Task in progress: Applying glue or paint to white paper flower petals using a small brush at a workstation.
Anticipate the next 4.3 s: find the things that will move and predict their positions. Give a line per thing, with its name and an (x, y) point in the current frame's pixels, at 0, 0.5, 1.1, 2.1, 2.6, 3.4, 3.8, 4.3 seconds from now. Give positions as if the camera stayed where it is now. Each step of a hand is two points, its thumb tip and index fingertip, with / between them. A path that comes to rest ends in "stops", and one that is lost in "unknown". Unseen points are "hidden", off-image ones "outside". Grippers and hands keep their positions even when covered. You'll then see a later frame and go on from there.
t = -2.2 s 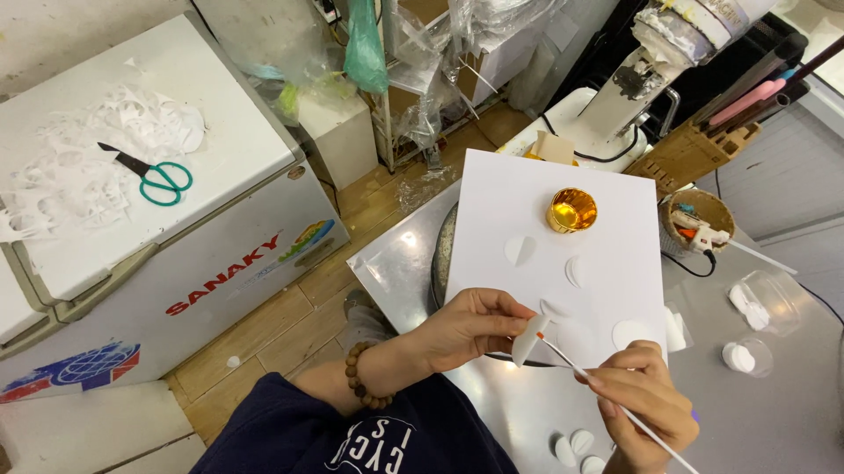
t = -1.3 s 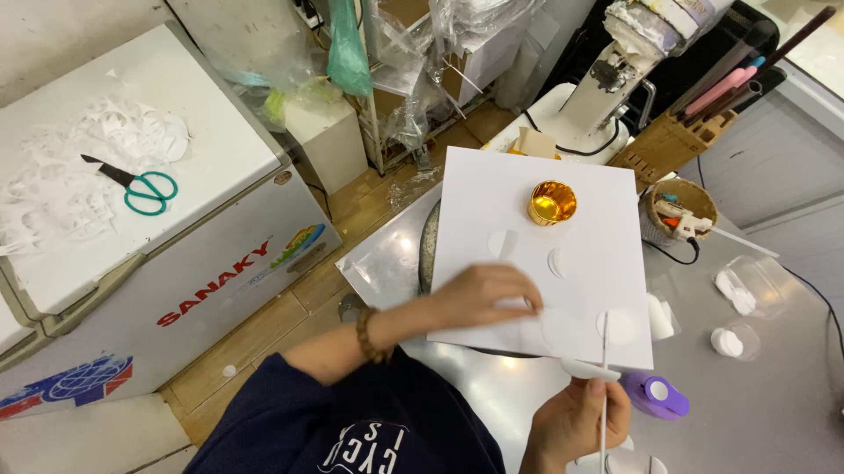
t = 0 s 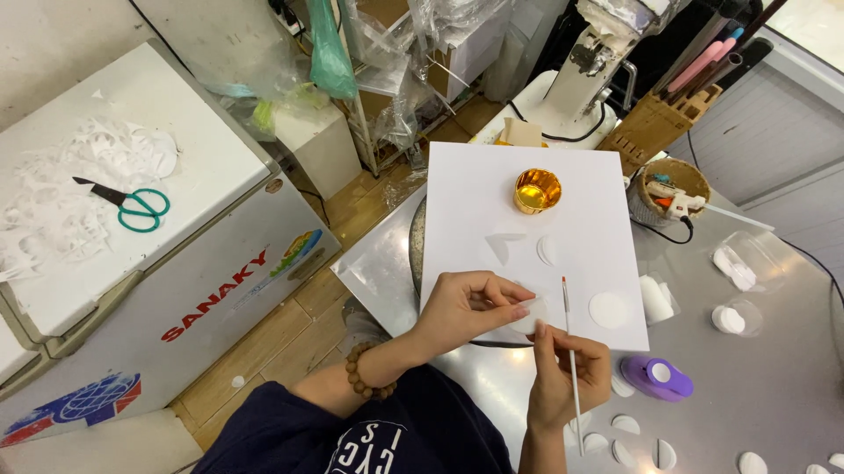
thin white paintbrush: (572, 365) (566, 359) (573, 362) (577, 384) (576, 375) (656, 440) (664, 412) (669, 420)
folded white paper petal: (530, 320) (533, 317) (518, 350) (533, 347) (536, 358) (624, 402) hidden hidden
folded white paper petal: (527, 312) (533, 313) (518, 350) (533, 347) (536, 358) (624, 402) hidden hidden
left hand: (520, 310)/(508, 314) (530, 331)/(523, 319) (527, 342)/(530, 333) (530, 371)/(551, 325) (516, 387)/(546, 338) (516, 320)/(528, 293) (574, 327)/(607, 294) (587, 323)/(588, 305)
right hand: (544, 326)/(562, 337) (542, 330)/(560, 340) (535, 347)/(567, 345) (535, 356)/(568, 360) (559, 374)/(567, 367) (626, 405)/(649, 413) (671, 391)/(658, 381) (664, 390)/(655, 384)

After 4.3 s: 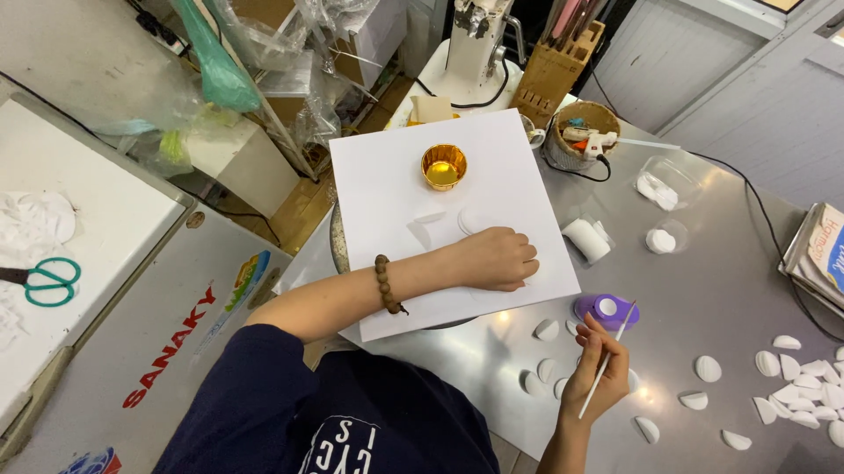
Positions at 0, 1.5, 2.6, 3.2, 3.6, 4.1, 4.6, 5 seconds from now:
thin white paintbrush: (607, 361) (529, 315) (535, 340) (515, 337) (505, 346) (517, 353) (511, 345) (513, 347)
round white paper petal: hidden (509, 310) (496, 312) (484, 315) (452, 316) (454, 340) (455, 331) (444, 327)
left hand: (522, 286)/(519, 269) (495, 336)/(488, 312) (478, 309)/(461, 309) (479, 318)/(475, 310) (465, 325)/(456, 313) (459, 338)/(455, 328) (460, 325)/(458, 318) (450, 323)/(446, 314)
right hand: (597, 334)/(591, 330) (540, 329)/(511, 289) (502, 317)/(514, 308) (477, 314)/(492, 311) (478, 320)/(484, 318) (483, 335)/(489, 332) (484, 320)/(486, 316) (481, 325)/(486, 324)

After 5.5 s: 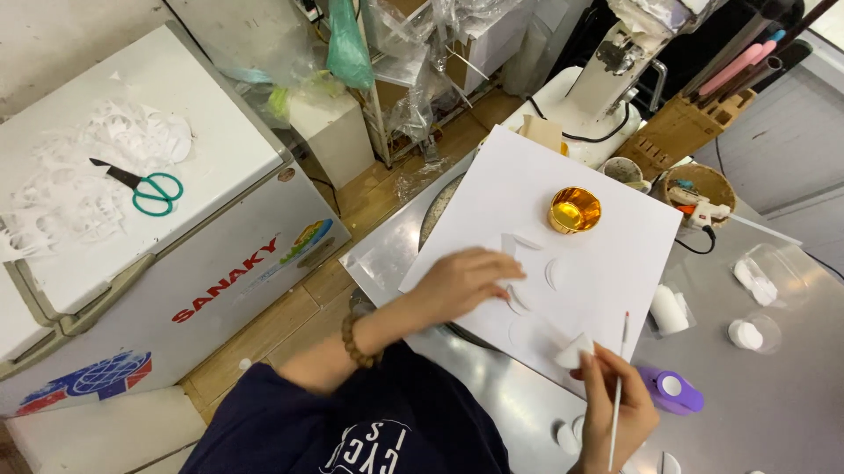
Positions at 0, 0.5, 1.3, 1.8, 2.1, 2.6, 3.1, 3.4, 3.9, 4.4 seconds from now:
thin white paintbrush: (618, 392) (607, 397) (614, 394) (676, 429) (663, 424) (619, 402) (602, 401) (605, 403) (596, 378) (610, 397)
round white paper petal: (574, 352) (566, 327) stops
folded white paper petal: (508, 248) (501, 292) (565, 339) (642, 369) (631, 371) (584, 359) (557, 357) (566, 367) (576, 382) (559, 379)
left hand: (507, 298)/(522, 277) (500, 288)/(498, 278) (536, 329)/(528, 326) (516, 363)/(518, 342) (553, 316)/(558, 316) (572, 345)/(579, 338) (563, 368)/(575, 349) (555, 354)/(561, 349) (547, 382)/(551, 371) (533, 399)/(552, 378)
right hand: (582, 355)/(593, 347) (572, 360)/(589, 348) (590, 358)/(588, 354) (649, 385)/(656, 384) (644, 386)/(652, 386) (595, 371)/(600, 369) (575, 373)/(570, 363) (581, 374)/(581, 367) (604, 390)/(585, 369) (570, 376)/(582, 362)

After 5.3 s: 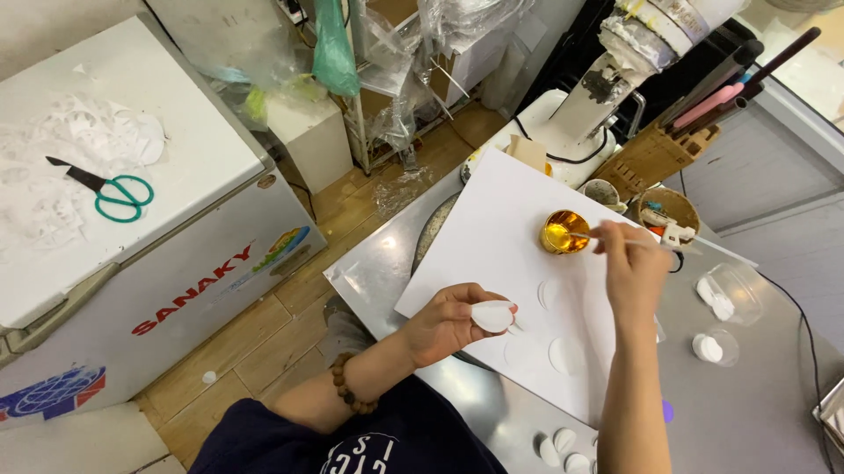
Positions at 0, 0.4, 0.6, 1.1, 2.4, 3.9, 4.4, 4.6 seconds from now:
thin white paintbrush: (622, 241) (626, 417) (623, 422) (611, 416) (573, 403) (578, 369) (609, 242) (632, 301)
folded white paper petal: (492, 316) (534, 353) (535, 361) (515, 340) (519, 367) (518, 346) (488, 322) (495, 316)
folded white paper petal: (516, 325) hidden hidden hidden (517, 355) (517, 346) (488, 322) (495, 317)
left hand: (471, 309)/(488, 302) (509, 335)/(533, 333) (509, 342)/(535, 342) (493, 328)/(517, 318) (496, 377)/(511, 344) (511, 349)/(512, 336) (480, 312)/(485, 310) (485, 309)/(490, 308)
right hand: (605, 226)/(595, 236) (615, 431)/(578, 376) (606, 424)/(573, 378) (583, 393)/(583, 369) (540, 368)/(540, 374) (553, 344)/(549, 328) (589, 212)/(585, 230) (621, 284)/(600, 280)

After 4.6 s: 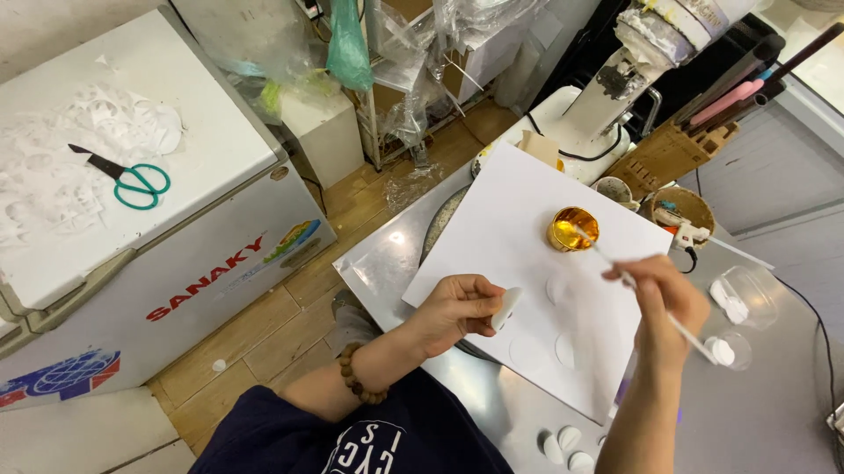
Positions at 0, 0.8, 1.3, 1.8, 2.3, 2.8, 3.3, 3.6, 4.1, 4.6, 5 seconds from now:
thin white paintbrush: (646, 296) (589, 419) (578, 414) (639, 470) (626, 430) (625, 434) (633, 427) (627, 426) (617, 422) (612, 410) (602, 397)
folded white paper petal: (506, 308) (518, 327) (546, 426) (619, 452) (595, 377) (589, 380) (596, 378) (595, 376) (581, 372) (570, 379) (574, 383)
folded white paper petal: (506, 308) (518, 327) (546, 426) (619, 452) (595, 377) (589, 380) (596, 378) (595, 376) (581, 372) (570, 379) (574, 383)
left hand: (496, 300)/(501, 299) (507, 314)/(514, 314) (545, 405)/(552, 404) (573, 346)/(577, 332) (583, 366)/(564, 362) (588, 365)/(569, 363) (588, 377)/(566, 373) (588, 380)/(571, 376) (582, 363)/(594, 353) (587, 383)/(587, 370) (571, 405)/(596, 368)
right hand: (636, 278)/(614, 275) (570, 414)/(561, 389) (554, 414)/(554, 405) (629, 455)/(625, 454) (594, 389)/(606, 393) (594, 399)/(607, 406) (599, 386)/(611, 388) (595, 383)/(610, 386) (589, 383)/(602, 386) (566, 394)/(590, 382) (582, 384)/(587, 378)

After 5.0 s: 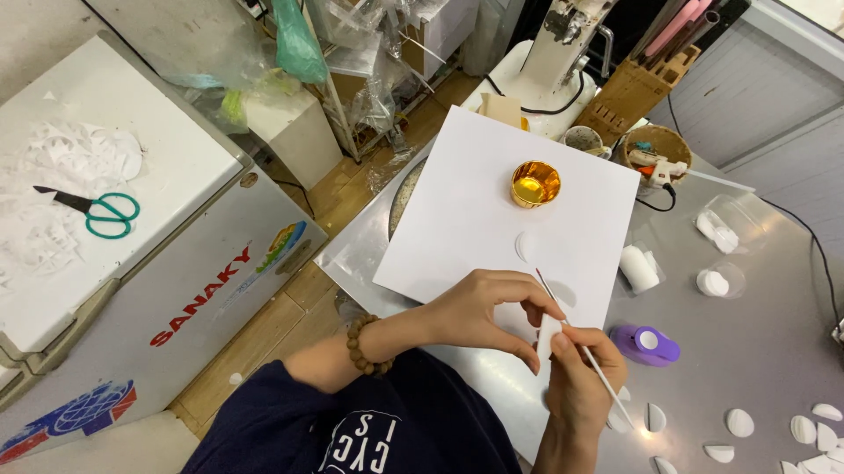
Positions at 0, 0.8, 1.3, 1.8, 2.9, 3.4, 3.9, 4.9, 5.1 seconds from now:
thin white paintbrush: (584, 348) (590, 357) (584, 365) (594, 432) (569, 348) (560, 358) (578, 361) (670, 432) (629, 420)
folded white paper petal: (549, 340) (541, 347) (541, 353) (581, 393) hidden hidden hidden hidden hidden
folded white paper petal: (549, 340) (541, 347) (541, 353) (581, 393) hidden hidden hidden hidden hidden
flat white paper circle: hidden hidden hidden (507, 311) (521, 309) (519, 323) (532, 333) hidden hidden
left hand: (538, 362)/(558, 321) (528, 380)/(562, 323) (523, 396)/(563, 332) (501, 336)/(509, 293) (517, 317)/(522, 282) (511, 318)/(513, 306) (517, 351)/(540, 313) (455, 340)/(457, 327) (471, 323)/(476, 313)
right hand: (563, 339)/(567, 332) (557, 371)/(568, 351) (554, 374)/(567, 362) (574, 389)/(592, 397) (536, 329)/(547, 328) (538, 343)/(543, 328) (541, 340)/(557, 333) (677, 428)/(658, 401) (633, 411)/(621, 386)

